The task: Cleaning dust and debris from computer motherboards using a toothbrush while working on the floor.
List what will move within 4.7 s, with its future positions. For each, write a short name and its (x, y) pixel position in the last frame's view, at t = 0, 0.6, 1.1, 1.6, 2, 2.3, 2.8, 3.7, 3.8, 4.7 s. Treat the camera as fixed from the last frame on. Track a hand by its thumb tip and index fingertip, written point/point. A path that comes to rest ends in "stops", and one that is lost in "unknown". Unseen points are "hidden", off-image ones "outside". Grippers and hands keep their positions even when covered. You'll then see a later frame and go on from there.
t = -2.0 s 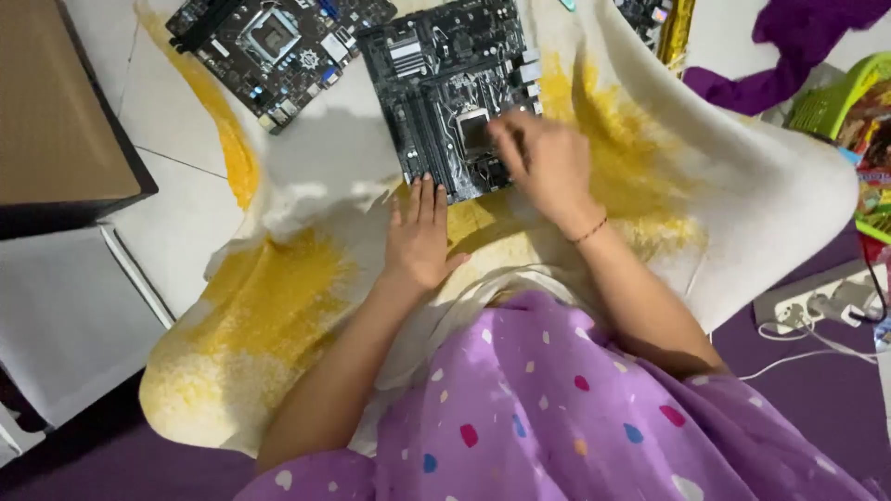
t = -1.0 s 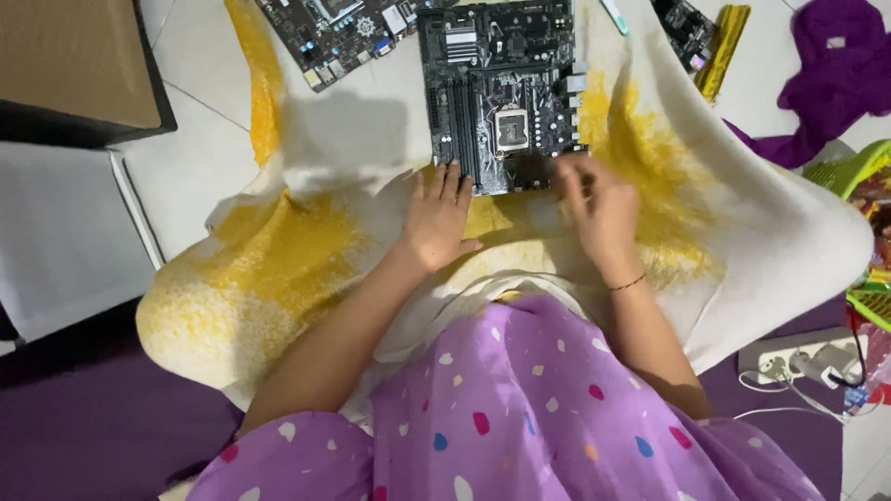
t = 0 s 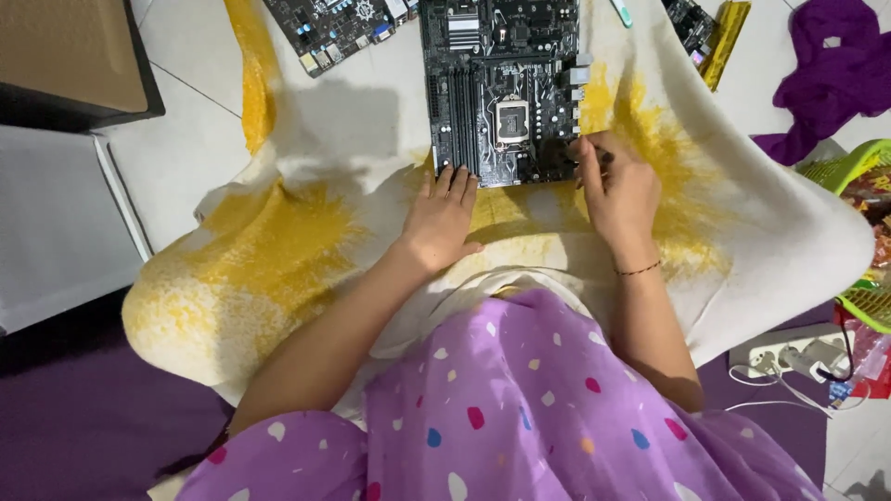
small wooden-handled dusting brush: (579, 154) (580, 150) (584, 148) (586, 146) (551, 143) (539, 131) (535, 144) (558, 131) (547, 130) (551, 109)
left hand: (480, 246)/(472, 182) (482, 237)/(471, 170) (468, 204)/(481, 137) (473, 194)/(478, 130) (485, 196)/(478, 127) (489, 193)/(470, 121) (486, 196)/(466, 121) (484, 201)/(466, 122) stops
right hand: (580, 142)/(574, 148) (581, 140)/(580, 139) (584, 145)/(579, 138) (587, 141)/(581, 146) (557, 149)/(551, 147) (543, 150)/(533, 147) (539, 153)/(527, 155) (563, 134)/(558, 139) (548, 143)/(544, 148) (556, 128)/(546, 129)

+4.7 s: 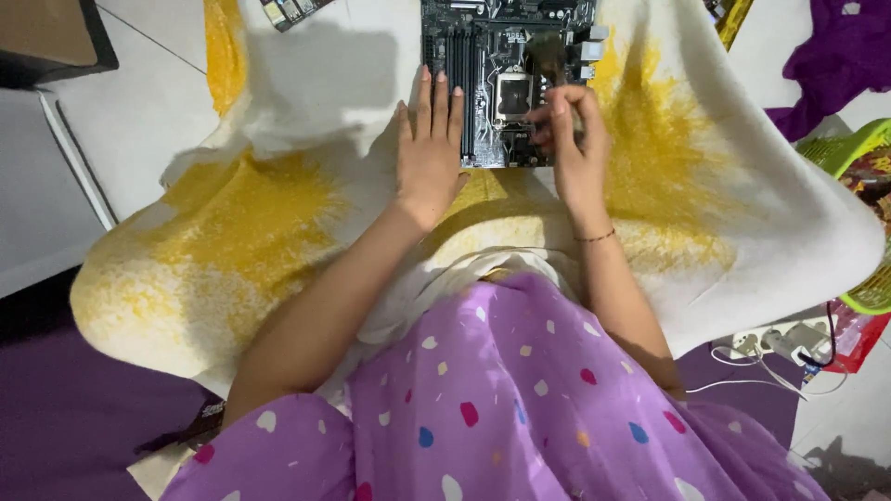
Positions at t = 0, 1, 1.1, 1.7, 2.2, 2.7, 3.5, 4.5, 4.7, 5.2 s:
small wooden-handled dusting brush: (553, 78) (571, 65) (563, 66) (602, 34) outside outside outside outside outside outside
left hand: (470, 177)/(461, 90) (461, 164)/(463, 90) (472, 179)/(463, 92) (479, 182)/(468, 93) (491, 177)/(463, 80) stops
right hand: (558, 100)/(546, 101) (583, 84)/(566, 85) (566, 85)/(556, 88) (587, 28)/(573, 31) outside outside outside outside outside outside

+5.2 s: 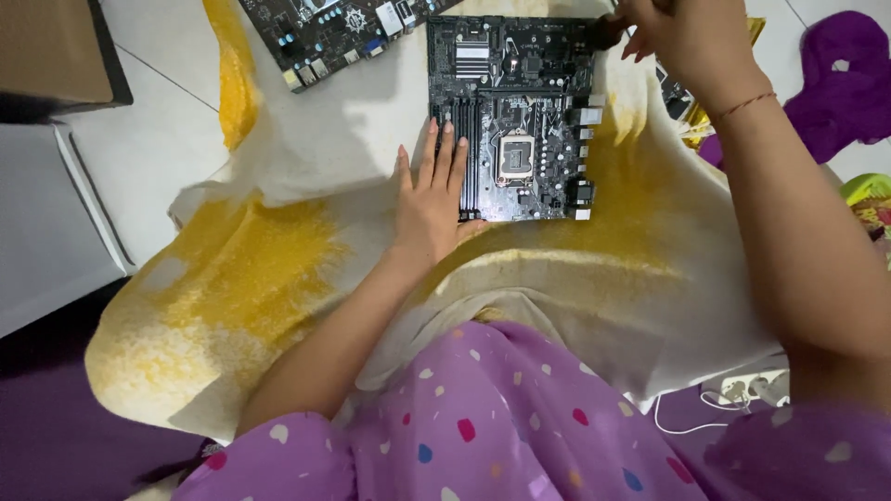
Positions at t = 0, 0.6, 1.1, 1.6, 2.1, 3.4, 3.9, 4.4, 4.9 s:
small wooden-handled dusting brush: (617, 22) (523, 55) (545, 30) (536, 39) (540, 47) (504, 55) (506, 71) (491, 63) (470, 70)
right hand: outside/(624, 25) (516, 38)/(517, 43) (547, 19)/(551, 22) (538, 21)/(541, 35) (536, 22)/(543, 34) (504, 74)/(505, 78) (516, 86)/(512, 86) (493, 69)/(489, 71) (481, 82)/(477, 77)

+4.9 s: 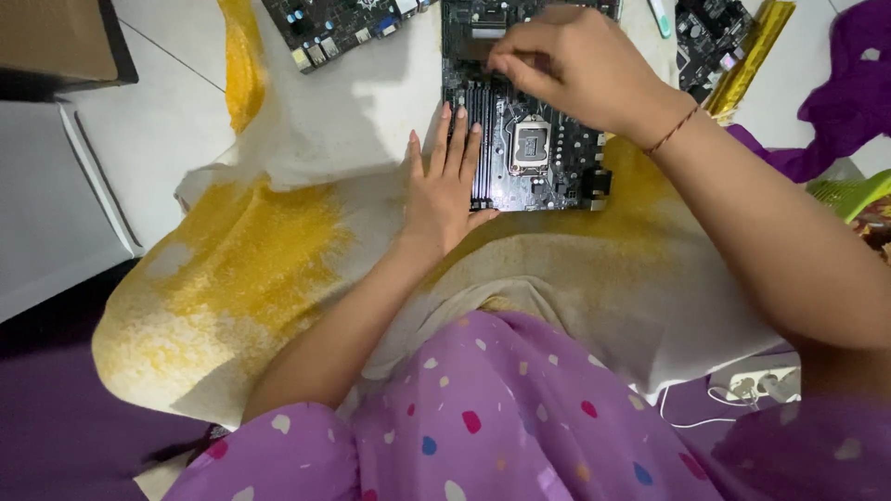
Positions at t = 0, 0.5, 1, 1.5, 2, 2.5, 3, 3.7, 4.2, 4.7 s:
small wooden-handled dusting brush: (487, 52) (478, 61) (494, 35) (513, 8) (532, 33) (569, 41) (568, 45) (531, 166) (523, 161) (512, 167)
left hand: (502, 214)/(478, 125) (502, 213)/(478, 125) (503, 213)/(478, 125) (502, 212)/(480, 125) (502, 212)/(479, 124) (504, 212)/(478, 124) (502, 212)/(478, 123) (529, 213)/(547, 132) (516, 175)/(548, 157) (530, 181)/(539, 157)
right hand: (499, 65)/(494, 59) (498, 100)/(486, 80) (504, 56)/(494, 39) (512, 20)/outside (522, 19)/(540, 49) (576, 20)/(571, 34) (554, 43)/(565, 51) (525, 223)/(523, 199) (845, 300)/(864, 297) (757, 281)/(780, 300)

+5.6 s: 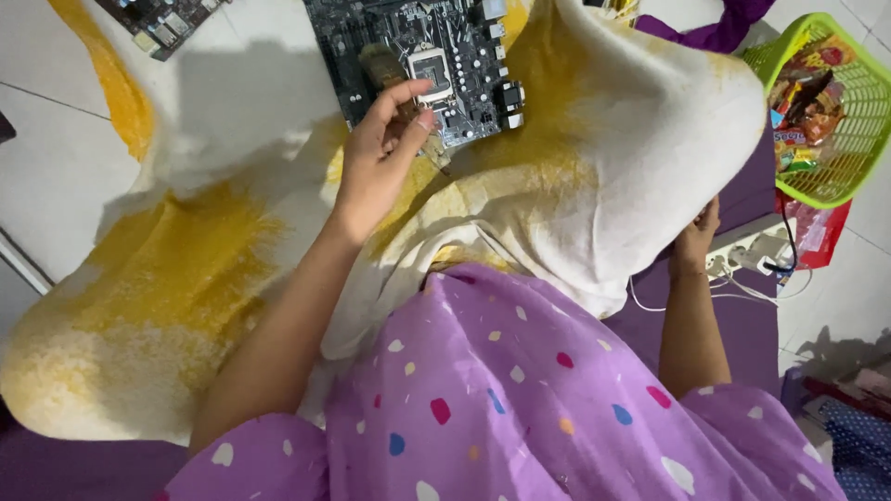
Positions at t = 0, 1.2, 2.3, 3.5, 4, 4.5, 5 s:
small wooden-handled dusting brush: (405, 109) (402, 106) (418, 93) outside (391, 48) (367, 68) (379, 64)
left hand: (428, 118)/(431, 90) (425, 119)/(428, 91) (393, 93)/(432, 68) (440, 163)/(410, 72) (425, 184)/(393, 112) stops
right hand: (679, 202)/(708, 181) (676, 206)/(704, 179) (501, 90)/(511, 21) outside (429, 31)/(449, 62) (423, 61)/(416, 104) (444, 52)/(430, 91)

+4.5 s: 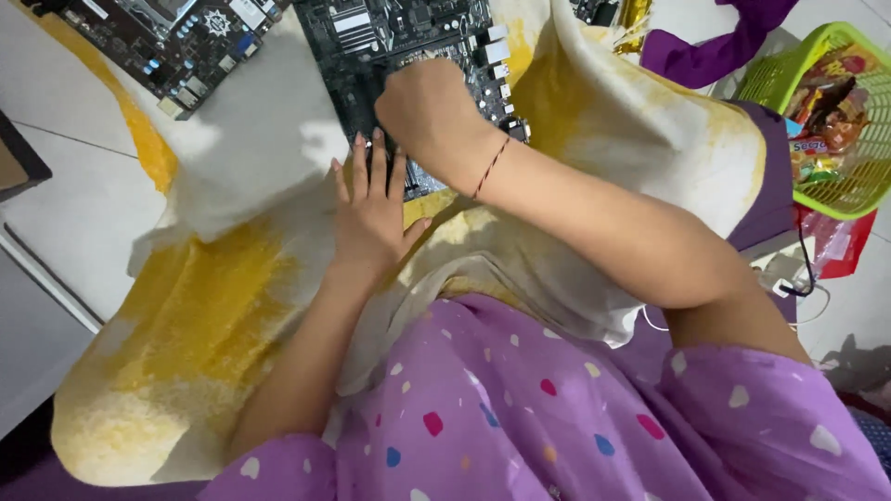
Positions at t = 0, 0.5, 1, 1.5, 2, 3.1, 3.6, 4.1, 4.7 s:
small wooden-handled dusting brush: (376, 111) (387, 108) (406, 84) (414, 78) (402, 119) (404, 92) (414, 92) (440, 30) (420, 17)
right hand: (430, 101)/(424, 145) (450, 91)/(437, 132) (454, 76)/(442, 115) (457, 77)/(461, 108) (416, 151)/(422, 142) (415, 114)/(419, 109) (420, 113)/(434, 112) (444, 60)/(451, 58) (428, 13)/(415, 11)

